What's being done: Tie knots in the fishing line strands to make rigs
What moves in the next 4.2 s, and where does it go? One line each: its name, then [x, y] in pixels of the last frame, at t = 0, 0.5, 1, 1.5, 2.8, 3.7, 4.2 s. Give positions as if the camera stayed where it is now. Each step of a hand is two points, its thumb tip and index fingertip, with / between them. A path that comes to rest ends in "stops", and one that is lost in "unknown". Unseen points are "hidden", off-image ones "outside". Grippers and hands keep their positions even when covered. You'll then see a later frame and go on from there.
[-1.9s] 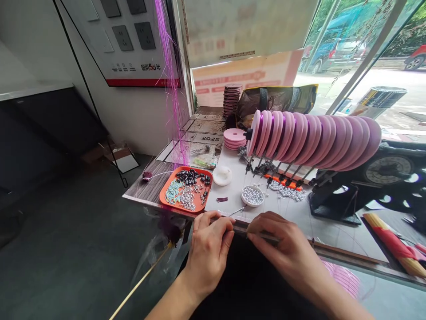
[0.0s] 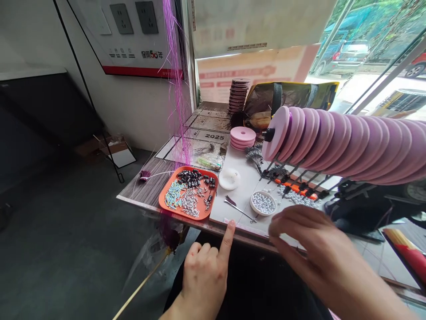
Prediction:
thin fishing line strand with small rig fittings: hidden hidden hidden hidden hidden [262, 259] [273, 275]
left hand: [212, 254]/[230, 222] [211, 254]/[230, 221] [212, 251]/[233, 220] [216, 245]/[237, 218] [244, 282]/[251, 255] [259, 254]/[256, 257] [276, 278]/[264, 259]
right hand: [273, 234]/[271, 245] [310, 249]/[303, 269] [297, 238]/[300, 257] [309, 236]/[307, 247] [323, 264]/[328, 284] [276, 256]/[279, 274] [271, 270]/[279, 292]

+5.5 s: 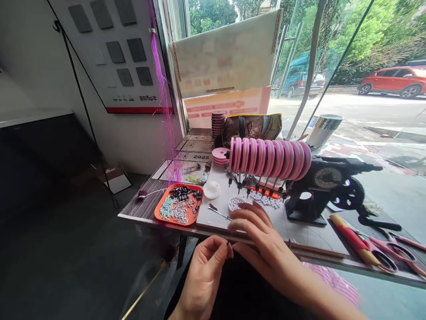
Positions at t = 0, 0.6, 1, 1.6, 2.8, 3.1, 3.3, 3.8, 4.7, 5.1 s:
thin fishing line strand with small rig fittings: [232, 245] [228, 251] [227, 252] [233, 260] [275, 265] [262, 254] [267, 256] [261, 244] [274, 254] [273, 254]
left hand: [228, 242]/[230, 253] [226, 252]/[224, 250] [226, 253]/[227, 255] [233, 262]/[233, 263] [283, 274]/[281, 276] [270, 263]/[268, 264] [273, 263]/[273, 266] [265, 246]/[269, 251] [278, 260]/[277, 259] [274, 255]/[275, 264]
right hand: [237, 240]/[233, 239] [233, 248]/[234, 258] [227, 250]/[230, 260] [232, 253]/[237, 265] [279, 293]/[270, 296] [276, 284]/[260, 276] [276, 289]/[261, 283] [270, 247]/[257, 237] [282, 246]/[274, 230] [297, 270]/[284, 266]

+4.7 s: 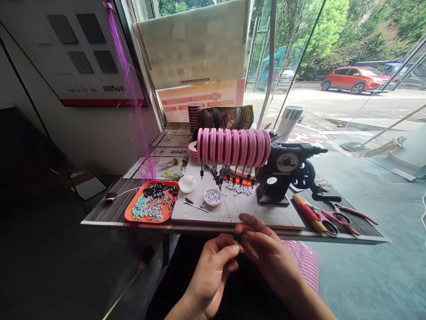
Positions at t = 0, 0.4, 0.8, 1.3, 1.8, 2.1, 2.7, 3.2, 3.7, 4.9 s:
thin fishing line strand with small rig fittings: [240, 242] [240, 242] [228, 233] [223, 226] [229, 225] [231, 230] [241, 230] [240, 232] [241, 227] [237, 227]
left hand: [242, 247]/[242, 246] [239, 243]/[241, 251] [233, 235]/[233, 239] [220, 230]/[228, 231] [227, 231]/[233, 237] [238, 233]/[231, 239] [239, 235]/[235, 232] [243, 234]/[243, 241] [242, 225]/[242, 227] [238, 229]/[240, 233]
right hand: [247, 233]/[241, 219] [259, 253]/[249, 251] [222, 229]/[225, 239] [221, 210]/[223, 218] [225, 214]/[221, 216] [236, 232]/[222, 235] [248, 252]/[243, 252] [245, 262]/[256, 277] [243, 218]/[247, 221] [239, 238]/[241, 249]

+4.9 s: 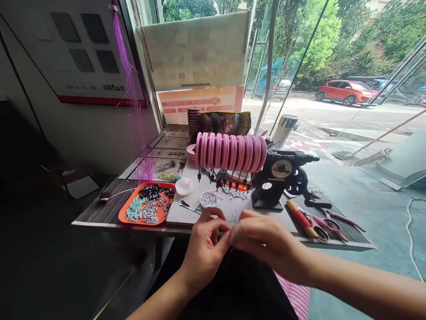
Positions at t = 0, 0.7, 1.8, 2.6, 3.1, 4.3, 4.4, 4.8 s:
right hand: [235, 242]/[236, 253] [236, 255]/[236, 256] [229, 215]/[234, 223] [230, 242]/[235, 254] [234, 241]/[234, 246] [234, 257]/[235, 261] [234, 257]/[235, 260] [227, 238]/[232, 249]

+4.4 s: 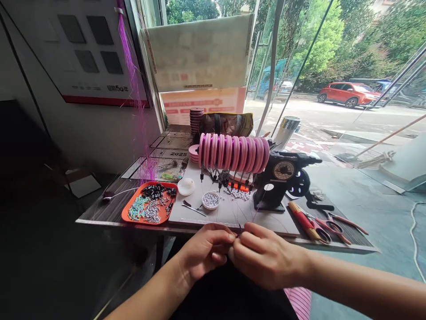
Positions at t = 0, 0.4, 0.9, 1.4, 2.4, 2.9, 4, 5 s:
thin fishing line strand with small rig fittings: [237, 236] [233, 234] [237, 234] [236, 235] [233, 232] [228, 228] [233, 236] [233, 233]
left hand: [234, 239]/[231, 239] [235, 235]/[236, 242] [234, 240]/[239, 245] [237, 242]/[234, 242] [236, 231]/[237, 238] [225, 235]/[234, 233] [236, 243]/[233, 243] [231, 241]/[240, 245]
right hand: [237, 257]/[238, 260] [230, 238]/[235, 248] [235, 237]/[233, 236] [235, 263]/[236, 272] [225, 223]/[227, 228] [224, 218]/[227, 224] [235, 260]/[238, 274] [223, 225]/[232, 231]

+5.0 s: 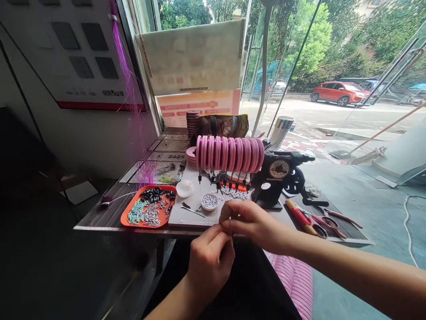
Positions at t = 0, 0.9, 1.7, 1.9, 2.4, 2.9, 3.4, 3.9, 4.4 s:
thin fishing line strand with small rig fittings: [232, 232] [247, 249] [257, 251] stops
left hand: [230, 241]/[239, 244] [246, 250]/[242, 250] [249, 259]/[254, 259] [254, 256]/[254, 260] [255, 255]/[252, 258] [252, 252]/[252, 258] [253, 251]/[252, 256] [254, 251]/[253, 258] [255, 255]/[251, 257]
right hand: [222, 225]/[230, 231] [251, 259]/[253, 272] [279, 250]/[264, 251] [274, 252]/[258, 251] [264, 254]/[248, 251] [263, 252]/[259, 241] [280, 259]/[272, 260] [272, 249]/[262, 249] [273, 249]/[256, 244]

